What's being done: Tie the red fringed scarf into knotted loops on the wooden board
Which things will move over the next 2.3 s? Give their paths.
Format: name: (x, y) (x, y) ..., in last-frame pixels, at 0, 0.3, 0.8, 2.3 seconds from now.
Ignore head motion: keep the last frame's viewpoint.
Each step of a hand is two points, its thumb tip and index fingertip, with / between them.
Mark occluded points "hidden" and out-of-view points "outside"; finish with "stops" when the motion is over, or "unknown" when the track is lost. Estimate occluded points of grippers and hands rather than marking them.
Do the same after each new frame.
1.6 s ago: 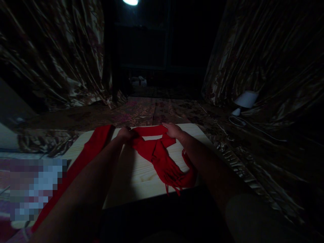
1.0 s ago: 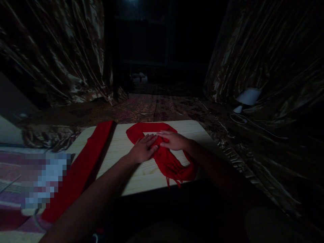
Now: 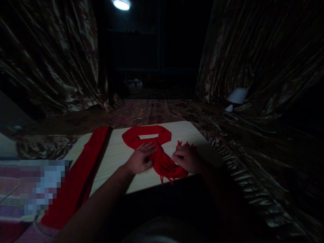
left hand: (151, 161)/(158, 149) (151, 161)/(158, 150) (150, 162)/(158, 150) (157, 168)/(160, 148)

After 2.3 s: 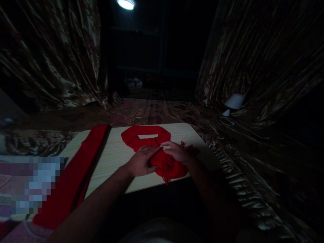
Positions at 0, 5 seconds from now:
red fringed scarf: (159, 155) (160, 146)
left hand: (156, 168)/(160, 148) (162, 155)/(163, 156)
right hand: (164, 151)/(161, 148) (178, 136)/(179, 136)

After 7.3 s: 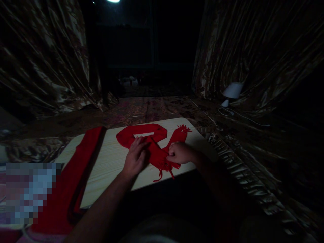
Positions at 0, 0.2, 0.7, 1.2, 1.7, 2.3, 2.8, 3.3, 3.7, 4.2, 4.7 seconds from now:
right hand: (168, 156)/(174, 159) (169, 158)/(165, 158) (173, 167)/(174, 169) (165, 183)/(163, 178) (169, 167)/(162, 169) (165, 156)/(165, 148) (161, 158)/(160, 151) (160, 157)/(156, 152) (179, 170)/(173, 172) (154, 170)/(157, 164) (168, 151)/(167, 153)

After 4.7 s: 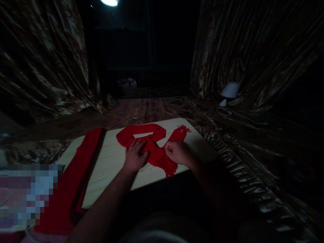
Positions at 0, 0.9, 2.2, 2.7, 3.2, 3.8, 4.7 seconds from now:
left hand: (148, 150)/(146, 141) (151, 145)/(150, 136) (124, 147)/(123, 141) (123, 146)/(122, 144) stops
right hand: (168, 150)/(167, 153) (162, 127)/(162, 123) (189, 133)/(189, 127) (181, 132)/(179, 130) (177, 134)/(176, 131) (176, 131)/(174, 124) (186, 130)/(183, 131)

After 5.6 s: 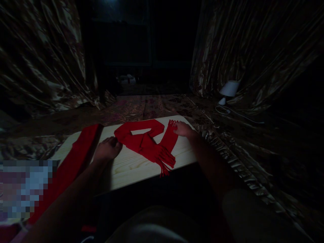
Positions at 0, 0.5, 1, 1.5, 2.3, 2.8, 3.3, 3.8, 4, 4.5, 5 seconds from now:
red fringed scarf: (149, 146) (149, 146) (150, 146) (150, 146) (150, 146) (150, 146) (150, 146) (147, 145) (147, 144) (145, 144) (143, 141)
left hand: (120, 144)/(119, 142) (120, 142)/(118, 142) (120, 142)/(118, 141) (120, 143)/(119, 142) (119, 143)/(118, 143) (116, 144)/(116, 143) (125, 143)/(126, 139) (134, 139)/(133, 143) (131, 138)/(131, 142) (132, 138)/(131, 139) (130, 137)/(130, 138)
right hand: (174, 131)/(174, 129) (173, 131)/(176, 120) (186, 127)/(184, 125) (186, 129)/(183, 128) (187, 128)/(185, 126) (189, 128)/(188, 126) (174, 128)/(173, 128) (147, 136)/(143, 134) (148, 135)/(144, 132) (143, 132)/(140, 134) (144, 129)/(136, 129)

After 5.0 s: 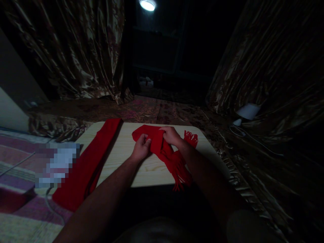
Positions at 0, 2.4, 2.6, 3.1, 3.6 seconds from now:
red fringed scarf: (161, 145) (161, 145) (161, 142) (164, 146) (162, 154)
left hand: (151, 139)/(149, 139) (157, 143)/(157, 147) (156, 142)/(156, 149) (156, 141)/(156, 147) (154, 141)/(154, 149)

